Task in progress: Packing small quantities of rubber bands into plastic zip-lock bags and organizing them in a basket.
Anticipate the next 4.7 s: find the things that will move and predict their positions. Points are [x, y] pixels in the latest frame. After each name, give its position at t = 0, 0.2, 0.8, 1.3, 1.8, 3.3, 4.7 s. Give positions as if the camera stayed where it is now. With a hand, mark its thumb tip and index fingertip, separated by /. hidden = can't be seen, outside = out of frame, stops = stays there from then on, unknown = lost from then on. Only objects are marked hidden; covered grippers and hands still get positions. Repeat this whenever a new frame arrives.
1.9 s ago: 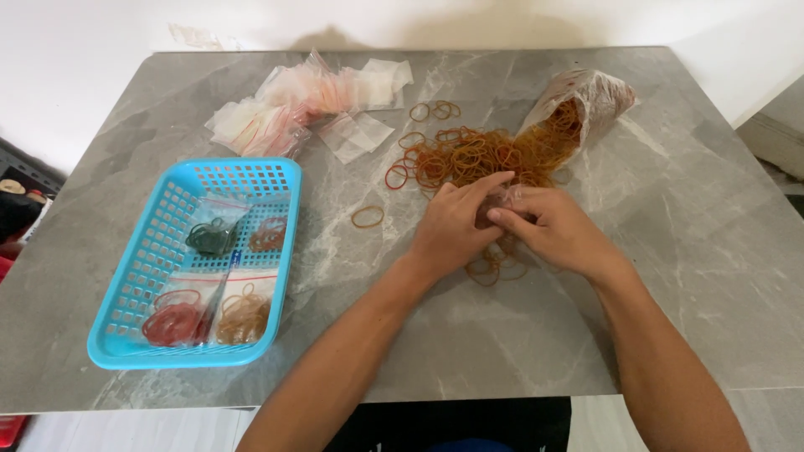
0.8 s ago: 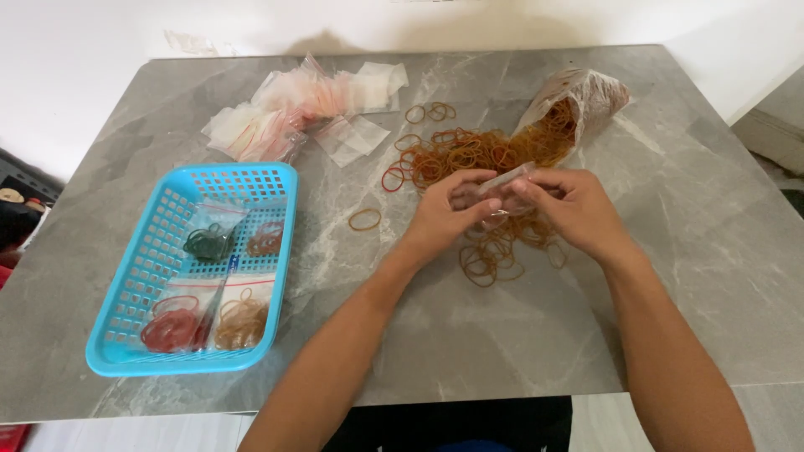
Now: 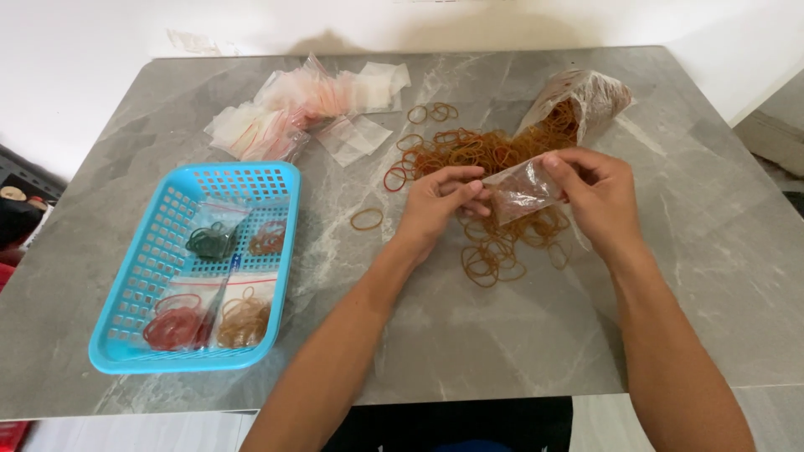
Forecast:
small zip-lock bag of reddish-orange rubber bands: [521, 192] [517, 196] [519, 200] [498, 202] [480, 191] [457, 186] [451, 180]
left hand: [483, 183]/[482, 170] [481, 179]/[483, 174] [484, 187]/[487, 188] [502, 218]/[499, 164] [488, 204]/[486, 161] [467, 200]/[456, 161] [467, 191]/[457, 163]
right hand: [544, 157]/[539, 160] [532, 158]/[529, 160] [534, 164]/[530, 166] [496, 192]/[504, 175] [499, 189]/[498, 171] [476, 219]/[470, 209] [457, 228]/[474, 194]

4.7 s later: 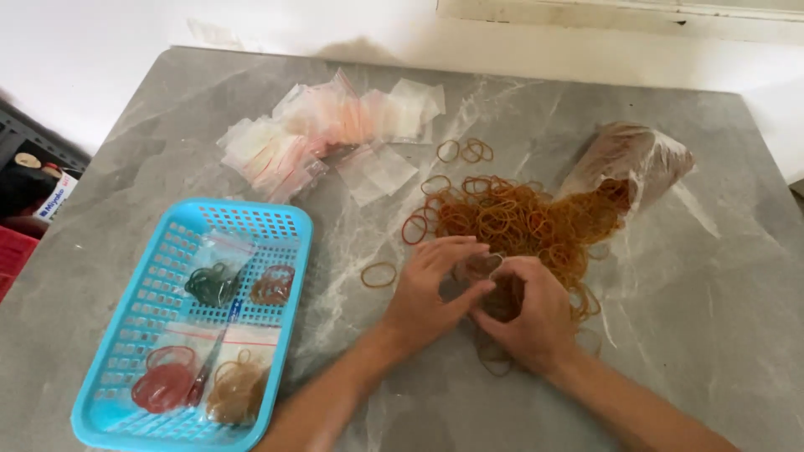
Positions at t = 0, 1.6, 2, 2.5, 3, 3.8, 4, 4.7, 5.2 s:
small zip-lock bag of reddish-orange rubber bands: [477, 269] [488, 278] [476, 282] [465, 281] [471, 281] [474, 270] [476, 269] [483, 285] [490, 297]
red rubber band: [535, 222] [535, 222] [535, 222] [535, 222] [535, 222] [535, 222] [539, 223] [559, 267] [555, 282]
left hand: [493, 284]/[486, 251] [485, 285]/[495, 263] [484, 288]/[482, 260] [478, 281]/[476, 262] [485, 288]/[482, 258] [492, 292]/[479, 249] [489, 290]/[480, 252] [497, 299]/[494, 267] [507, 314]/[510, 280]
right hand: [474, 303]/[500, 271] [500, 352]/[501, 352] [489, 354]/[508, 322] [509, 328]/[534, 337] [508, 321]/[540, 346] [553, 236]/[552, 227] [552, 233]/[549, 235] [562, 266]/[583, 286] [554, 302]/[561, 285]

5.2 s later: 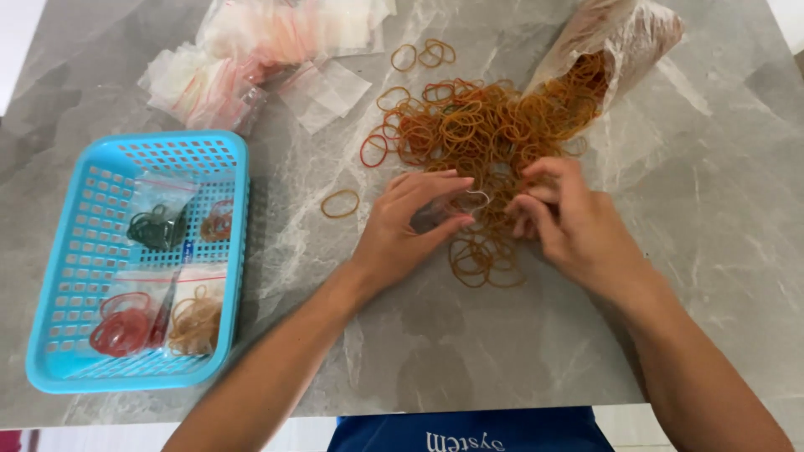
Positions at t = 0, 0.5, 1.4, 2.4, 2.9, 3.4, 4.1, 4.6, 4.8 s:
small zip-lock bag of reddish-orange rubber bands: [450, 207] [457, 226] [464, 208] [455, 206] [459, 210] [434, 166] [452, 192] [442, 186] [446, 187]
red rubber band: [521, 183] [484, 209] hidden hidden hidden hidden hidden hidden hidden
left hand: [470, 223]/[469, 185] [479, 239]/[481, 190] [459, 202]/[455, 165] [467, 216]/[466, 184] [470, 220]/[472, 187] [449, 175]/[446, 145] [458, 198]/[463, 168] [451, 194]/[457, 160] [446, 195]/[454, 155]
right hand: [521, 204]/[527, 184] [493, 210]/[492, 205] [491, 238]/[488, 225] [502, 249]/[506, 242] [507, 217]/[499, 214] [453, 157]/[447, 151] [442, 202]/[458, 217] [445, 190]/[447, 192] [440, 192]/[449, 179]

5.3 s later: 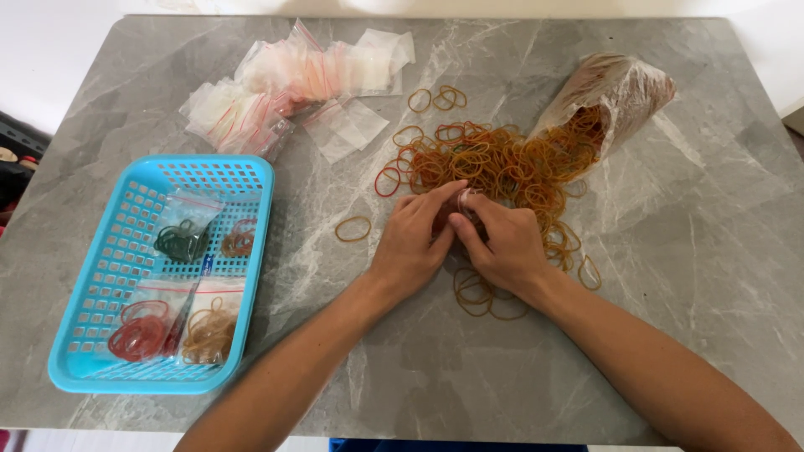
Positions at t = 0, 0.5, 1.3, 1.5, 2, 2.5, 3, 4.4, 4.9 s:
small zip-lock bag of reddish-orange rubber bands: [456, 210] [450, 209] [459, 207] [462, 211] [461, 229] [457, 225] [451, 222] [451, 235] [454, 226]
left hand: [455, 223]/[467, 181] [427, 191]/[444, 172] [468, 213]/[463, 203] [465, 205]/[462, 203] [454, 205]/[457, 205] [450, 200]/[450, 200] [434, 193]/[439, 197] [446, 203]/[451, 199] [435, 195]/[437, 194]
right hand: [455, 216]/[461, 207] [474, 189]/[482, 167] [480, 183]/[477, 188] [479, 189]/[476, 201] [466, 197]/[465, 204] [468, 200]/[470, 206] [466, 199]/[467, 211] [453, 210]/[453, 215] [469, 200]/[455, 216]

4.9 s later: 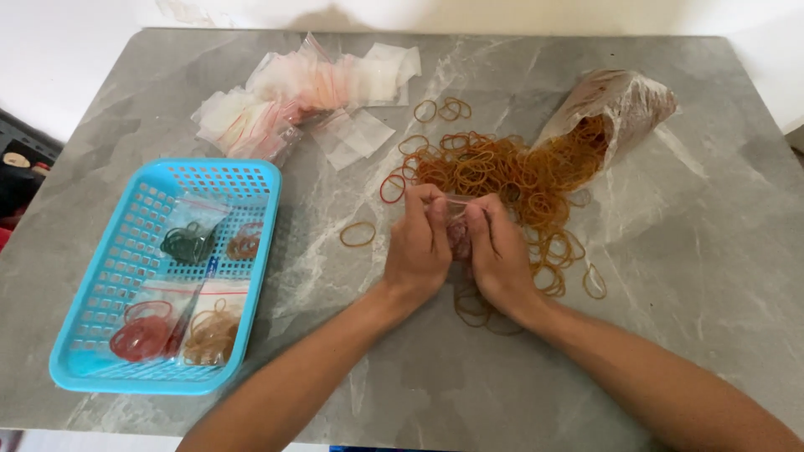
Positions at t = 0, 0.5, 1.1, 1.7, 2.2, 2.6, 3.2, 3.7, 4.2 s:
small zip-lock bag of reddish-orange rubber bands: [459, 230] [461, 232] [461, 230] [473, 217] [302, 233] [227, 230] [240, 236] [243, 229] [243, 229]
empty clear zip-lock bag: [362, 133] [362, 133] [362, 133] [362, 133] [362, 133] [362, 133] [362, 133] [351, 130] [341, 126]
left hand: [441, 199]/[442, 199] [442, 200]/[444, 201] [440, 195]/[444, 198] [460, 200]/[465, 213] [443, 195]/[453, 206] [460, 214]/[466, 218] [452, 212]/[455, 220] [459, 220]/[459, 232] [473, 271]/[454, 275]
right hand: [474, 205]/[459, 221] [485, 199]/[470, 230] [481, 191]/[464, 220] [497, 182]/[478, 204] [323, 219]/[324, 205] [229, 207]/[224, 195] [255, 230]/[246, 229] [227, 164]/[240, 163] [330, 139]/[349, 132]

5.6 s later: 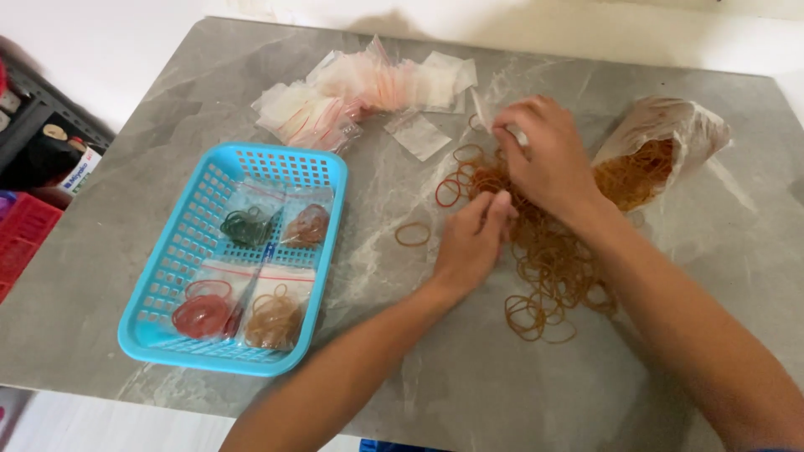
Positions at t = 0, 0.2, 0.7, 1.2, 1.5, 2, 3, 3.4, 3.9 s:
empty clear zip-lock bag: [485, 116] [519, 190] [522, 204] [539, 193] [533, 193] [536, 199] [527, 219] [537, 221] [529, 214]
left hand: [502, 197]/[516, 217] [501, 188]/[513, 208] [513, 206]/[507, 206] [523, 225]/[517, 221] [534, 228]/[526, 227] [519, 220]/[515, 217] [547, 242]/[546, 194] [544, 240]/[550, 194] [542, 239]/[544, 185]
right hand: [498, 133]/[498, 131] [533, 206]/[530, 202] [539, 219]/[534, 212] [528, 215]/[534, 213] [539, 211]/[538, 218] [531, 214]/[536, 217] [537, 214]/[537, 204] [547, 210]/[539, 199] [534, 214]/[541, 196]

